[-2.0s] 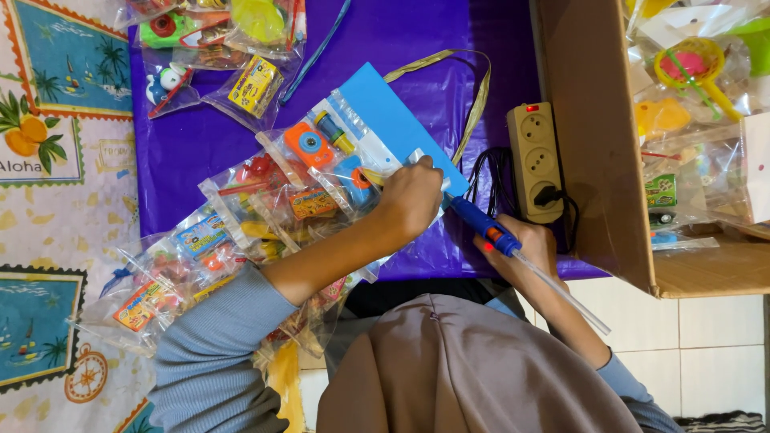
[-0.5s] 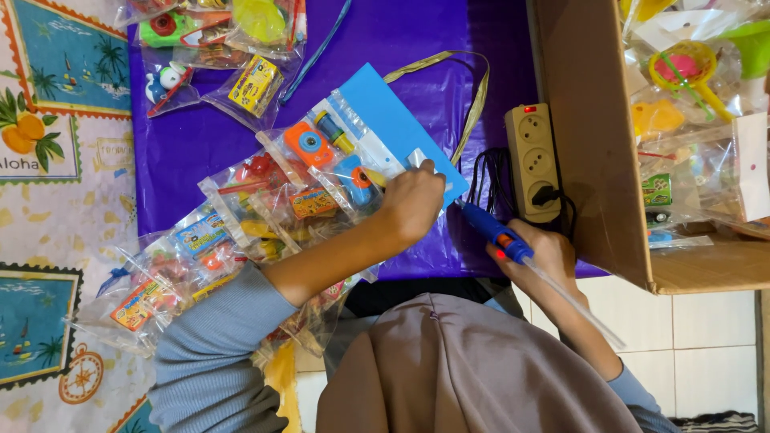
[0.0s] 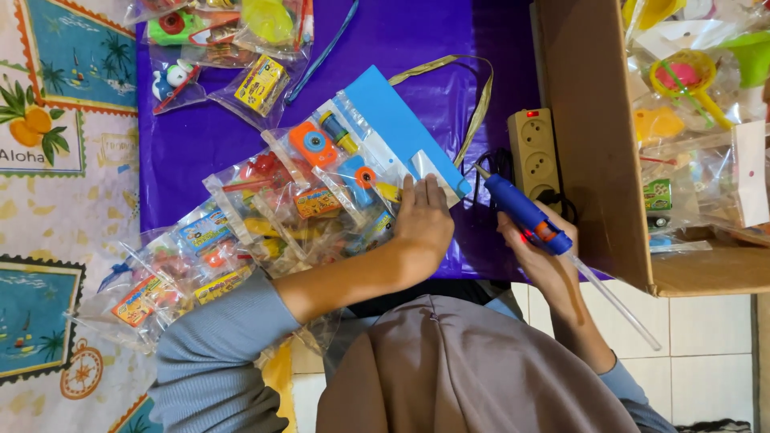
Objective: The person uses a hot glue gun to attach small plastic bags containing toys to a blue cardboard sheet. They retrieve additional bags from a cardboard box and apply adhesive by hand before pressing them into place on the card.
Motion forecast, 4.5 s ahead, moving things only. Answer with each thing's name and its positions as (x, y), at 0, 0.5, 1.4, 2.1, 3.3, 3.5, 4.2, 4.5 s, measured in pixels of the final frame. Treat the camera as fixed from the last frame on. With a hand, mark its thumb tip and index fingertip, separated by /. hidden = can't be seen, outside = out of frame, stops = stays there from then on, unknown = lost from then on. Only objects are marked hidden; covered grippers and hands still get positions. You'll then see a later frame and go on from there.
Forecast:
blue hot glue gun: (525, 210) (508, 184) (424, 145) (443, 157) (447, 163) (446, 166) (443, 158) (443, 158)
clear bag with flat yellow toy and white header: (397, 190) (397, 195) (391, 191) (393, 192) (429, 189) (430, 195) (421, 205) (421, 205)
left hand: (437, 213)/(438, 190) (441, 212)/(442, 189) (428, 223)/(426, 213) (425, 227)/(424, 215) (436, 193)/(426, 168) (434, 200)/(423, 167) (406, 205)/(403, 196) (405, 192)/(405, 192)
right hand: (499, 214)/(503, 220) (482, 192)/(475, 194) (414, 168)/(422, 156) (434, 182)/(441, 166) (482, 180)/(463, 150) (482, 184)/(464, 156) (439, 219)/(427, 195) (443, 218)/(428, 193)

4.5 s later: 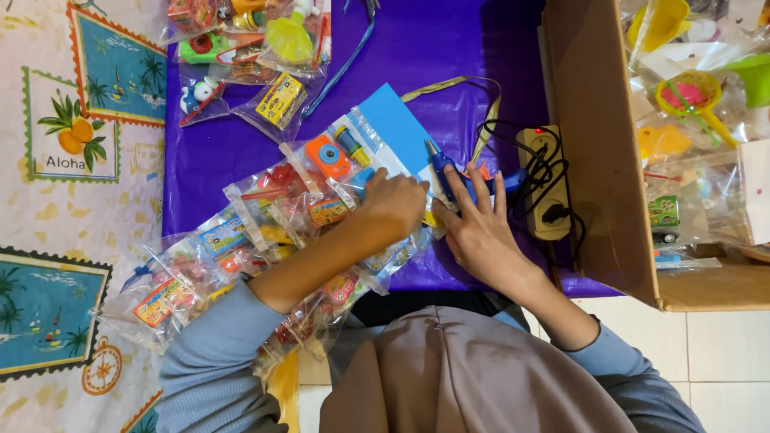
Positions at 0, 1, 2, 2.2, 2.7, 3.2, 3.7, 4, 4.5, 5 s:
clear bag with small white and green toy: hidden hidden hidden hidden hidden hidden hidden hidden outside (638, 199)
left hand: (415, 204)/(415, 204) (420, 197)/(418, 180) (620, 228)/(675, 190) (624, 230)/(681, 188) (619, 218)/(660, 186) (621, 217)/(642, 190) (623, 217)/(643, 190) (621, 208)/(645, 188) (655, 224)/(699, 182) (599, 210)/(614, 183)
right hand: (451, 230)/(436, 205) (467, 235)/(442, 202) outside/(752, 150) (721, 211)/(661, 187) (733, 178)/(742, 180) (717, 203)/(715, 201) (695, 213)/(688, 192) (725, 221)/(716, 220) outside (633, 266)/(643, 216)

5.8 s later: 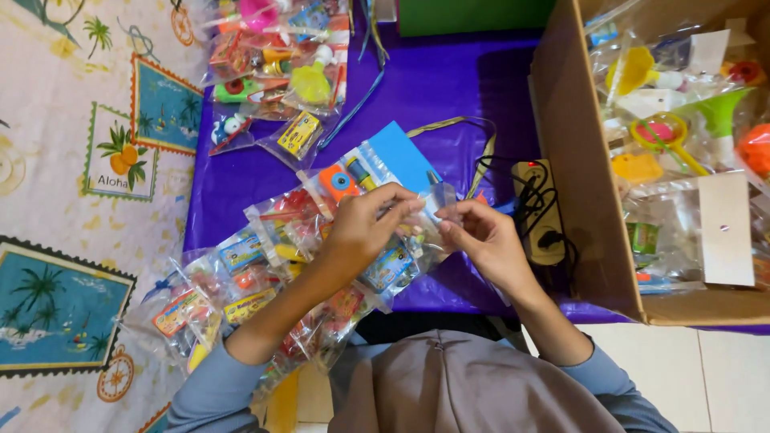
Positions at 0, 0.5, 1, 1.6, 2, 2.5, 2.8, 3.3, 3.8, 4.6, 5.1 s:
blue hot glue gun: (496, 207) (496, 207) (451, 208) (455, 202) (451, 187) (443, 190) (444, 190) (443, 189) (445, 193) (441, 190) (445, 195)
clear bag with small white and green toy: (427, 224) (425, 233) (372, 197) (372, 195) (371, 198) (369, 203) stops
left hand: (414, 210)/(425, 206) (418, 210)/(421, 199) (360, 163)/(367, 171) (353, 149)/(361, 160) (359, 167)/(363, 172) (361, 176)/(365, 183) stops
right hand: (444, 225)/(440, 211) (429, 240)/(417, 230) (495, 231)/(471, 196) (464, 215)/(461, 193) (454, 201)/(456, 180) (449, 201)/(448, 182) (449, 200)/(449, 182) (447, 197)/(448, 182) (450, 202)/(450, 186) (445, 198)/(448, 183) (446, 202)/(453, 189)

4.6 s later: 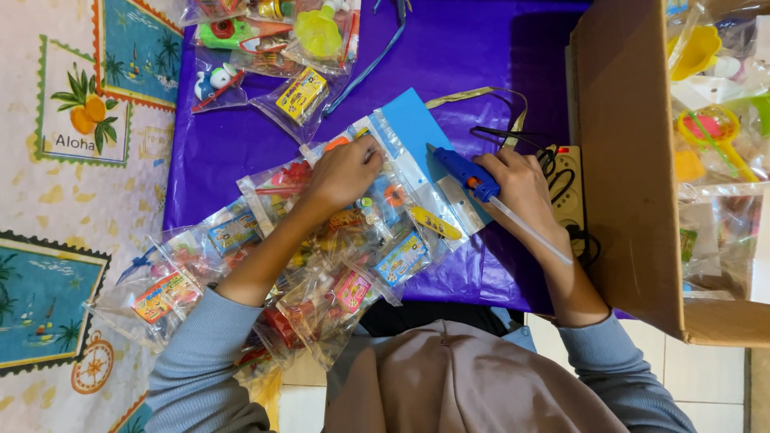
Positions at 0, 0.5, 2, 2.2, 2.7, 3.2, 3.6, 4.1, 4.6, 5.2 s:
blue hot glue gun: (466, 173) (469, 179) (467, 179) (467, 179) (472, 183) (475, 162) (488, 151) (498, 142) (482, 148) (474, 152)
clear bag with small white and green toy: (383, 185) (382, 185) (383, 185) (383, 185) (382, 185) (383, 181) (398, 180) (432, 168) (429, 173) (427, 174)
left hand: (377, 156)/(378, 163) (377, 157)/(378, 162) (377, 157)/(380, 162) (376, 156)/(380, 162) (377, 157)/(379, 162) (376, 150)/(381, 154) (401, 137)/(402, 140) (429, 122)/(430, 130) (427, 134)/(421, 133) (425, 142)/(414, 135)
right hand: (469, 183)/(474, 167) (469, 187)/(478, 174) (479, 188)/(481, 185) (480, 190)/(483, 186) (483, 193)/(487, 190) (483, 182)/(488, 187) (494, 177)/(500, 162) (463, 165)/(470, 166) (466, 175)/(473, 163) (466, 183)/(470, 169)

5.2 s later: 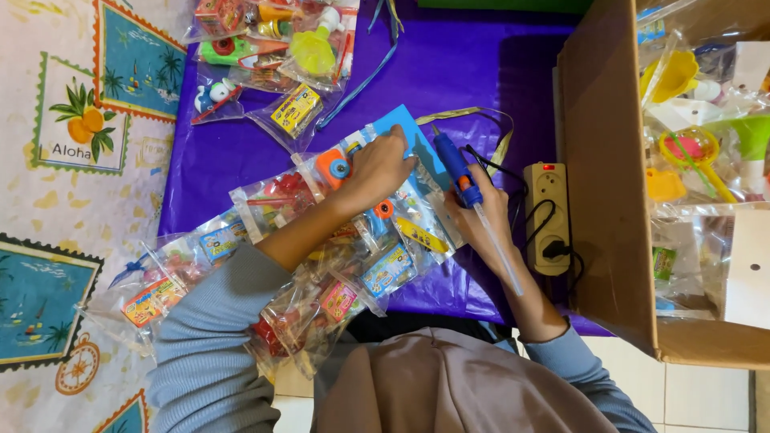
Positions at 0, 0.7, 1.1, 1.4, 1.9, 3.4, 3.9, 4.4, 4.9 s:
blue hot glue gun: (457, 168) (456, 167) (455, 167) (456, 166) (457, 167) (484, 191) (464, 200) (458, 196) (457, 198)
left hand: (410, 157)/(401, 151) (410, 163)/(409, 160) (413, 168)/(411, 167) (406, 166)/(406, 167) (411, 181)/(409, 171) (425, 181)/(416, 174) (422, 166)/(414, 165) stops
right hand: (450, 198)/(453, 184) (450, 201)/(454, 182) (451, 200)/(454, 180) (451, 200)/(455, 179) (451, 200)/(456, 181) (470, 209)/(474, 207) (455, 220)/(470, 219) (451, 216)/(463, 207) (456, 217)/(465, 210)

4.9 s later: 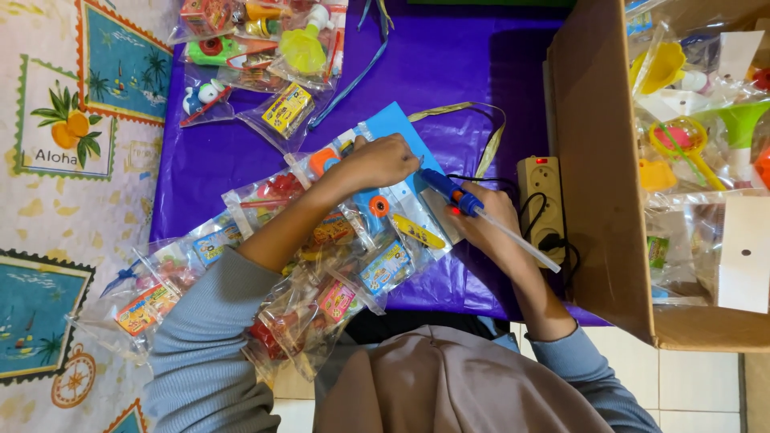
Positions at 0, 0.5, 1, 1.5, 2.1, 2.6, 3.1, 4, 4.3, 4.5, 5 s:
blue hot glue gun: (452, 192) (452, 190) (454, 192) (457, 195) (454, 189) (464, 185) (487, 179) (490, 182) (490, 183) (488, 186) (491, 190)
clear bag with small white and green toy: (402, 197) (403, 197) (403, 198) (402, 197) (401, 198) (402, 197) (417, 200) stops
left hand: (416, 159)/(408, 166) (415, 157)/(407, 167) (414, 159)/(407, 165) (414, 161)/(407, 163) (414, 162)/(407, 164) (413, 162)/(407, 164) (421, 183)/(410, 179) (436, 198)/(416, 175) (428, 215)/(419, 197) (420, 213)/(419, 200) (414, 209)/(424, 182)
right hand: (452, 212)/(460, 205) (451, 214)/(458, 201) (452, 211)/(459, 207) (453, 214)/(465, 217) (456, 217)/(471, 218) (473, 210)/(481, 203) (483, 197)/(489, 198) (486, 196)/(486, 201) (483, 192)/(488, 203) (476, 194)/(480, 204) (478, 199)/(481, 205)

